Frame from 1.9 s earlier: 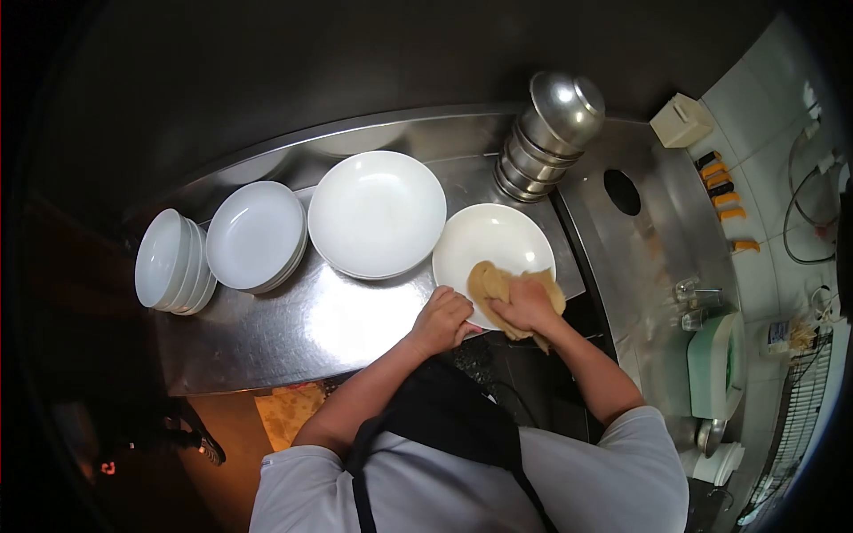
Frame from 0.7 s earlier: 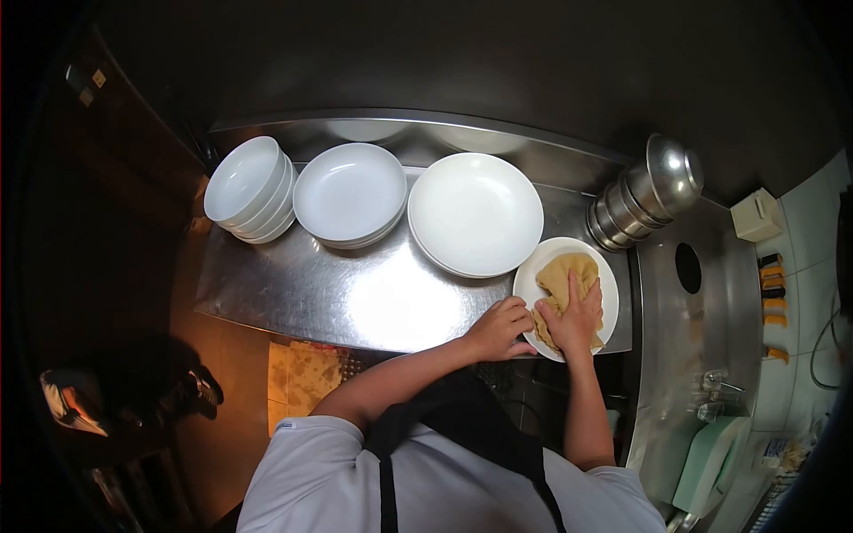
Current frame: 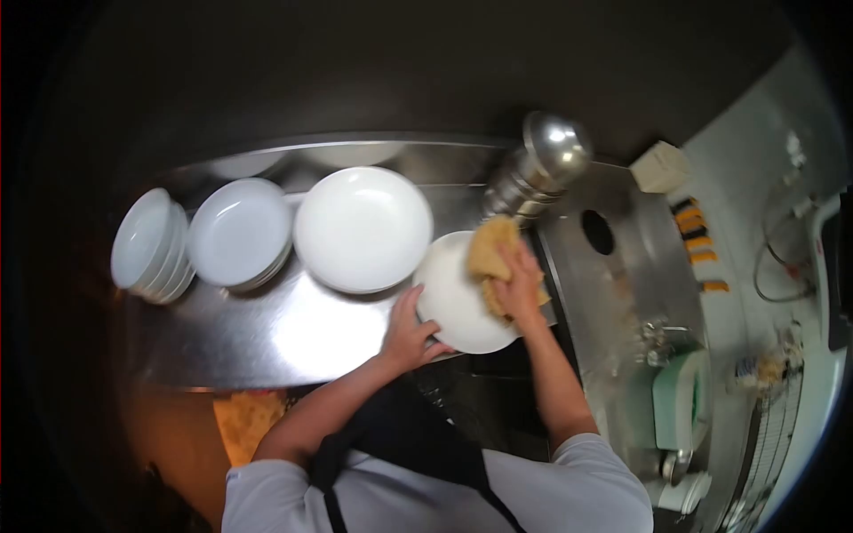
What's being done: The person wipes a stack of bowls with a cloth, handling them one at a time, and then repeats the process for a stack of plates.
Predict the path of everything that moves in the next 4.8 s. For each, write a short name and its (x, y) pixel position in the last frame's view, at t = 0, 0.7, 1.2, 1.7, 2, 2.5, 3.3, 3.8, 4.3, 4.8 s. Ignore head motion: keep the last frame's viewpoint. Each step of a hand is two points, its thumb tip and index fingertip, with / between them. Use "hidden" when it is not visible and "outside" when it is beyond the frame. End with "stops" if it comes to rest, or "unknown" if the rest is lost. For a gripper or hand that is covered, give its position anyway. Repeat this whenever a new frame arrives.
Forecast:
large white deep plate: (469, 292) (465, 292) (464, 294) (464, 296) (467, 300) (478, 305) (476, 303) (479, 300) (486, 304) (479, 296)
tan cloth: (500, 264) (436, 311) (471, 273) (448, 289) (447, 294) (492, 308) (458, 282) (488, 275) (467, 332) (589, 291)
left hand: (449, 345)/(434, 326) (449, 348)/(426, 295) (450, 349)/(435, 297) (449, 349)/(419, 282) (448, 352)/(411, 280) (457, 347)/(437, 300) (473, 365)/(457, 354) (474, 360)/(460, 348) (473, 351)/(445, 324) (457, 347)/(474, 323)
right hand: (495, 278)/(498, 245) (444, 331)/(433, 291) (469, 292)/(469, 256) (445, 310)/(443, 273) (442, 315)/(437, 280) (492, 306)/(479, 284) (463, 286)/(446, 277) (489, 287)/(475, 266) (458, 338)/(444, 312) (596, 291)/(579, 273)

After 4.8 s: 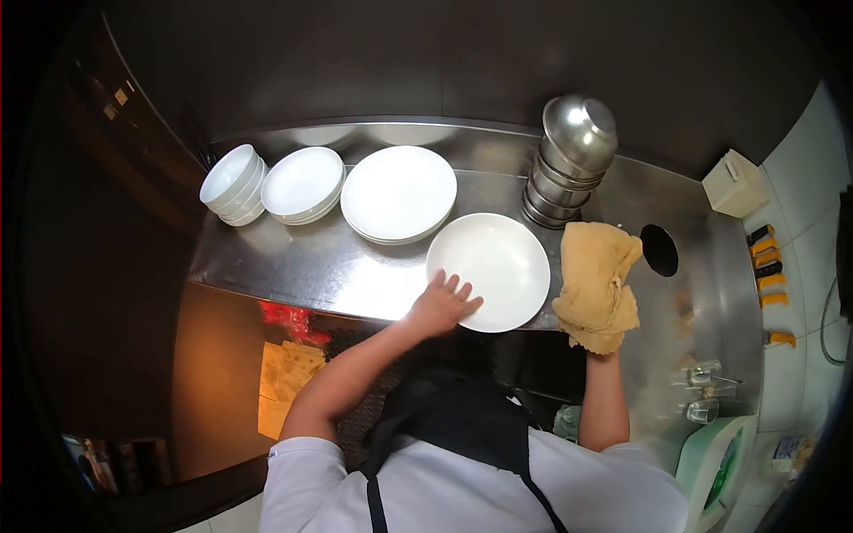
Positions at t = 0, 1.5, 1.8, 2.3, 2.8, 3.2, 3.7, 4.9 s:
large white deep plate: (488, 272) (469, 266) (470, 263) (472, 264) (490, 277) (477, 258) (479, 230) (452, 262)
tan cloth: (597, 285) (503, 276) (509, 255) (518, 279) (499, 217) (514, 289) (458, 263) (502, 269)
left hand: (455, 316)/(477, 297) (453, 286)/(451, 272) (459, 293)/(455, 275) (454, 295)/(451, 277) (483, 307)/(482, 284) (463, 302)/(460, 283) (452, 292)/(447, 271) (442, 312)/(437, 285)
right hand: (608, 289)/(597, 267) (499, 300)/(508, 268) (498, 283)/(510, 250) (514, 275)/(522, 259) (496, 239)/(489, 199) (516, 277)/(515, 274) (465, 294)/(449, 259) (503, 265)/(504, 250)

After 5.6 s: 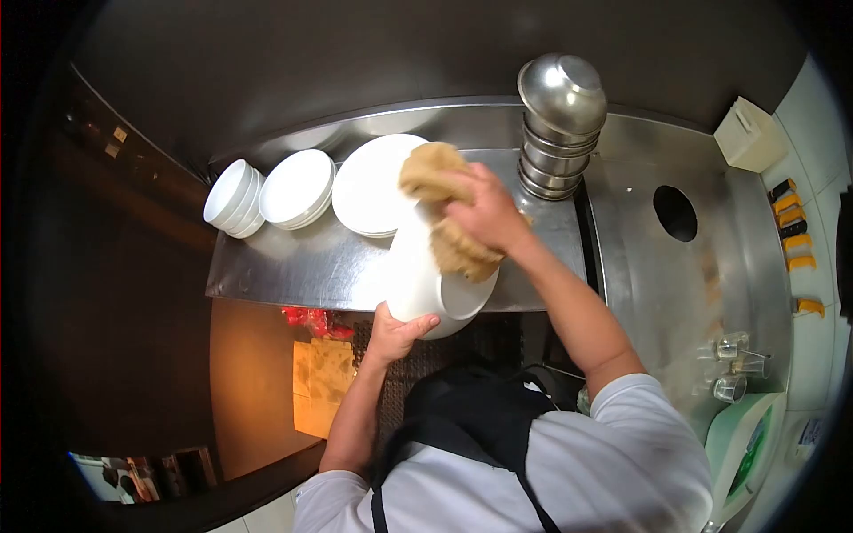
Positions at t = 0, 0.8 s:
large white deep plate: (437, 264) (369, 236)
tan cloth: (445, 207) (414, 276)
left hand: (437, 320)/(430, 293) (341, 292)/(342, 260)
right hand: (446, 210)/(435, 177) (409, 312)/(410, 270)

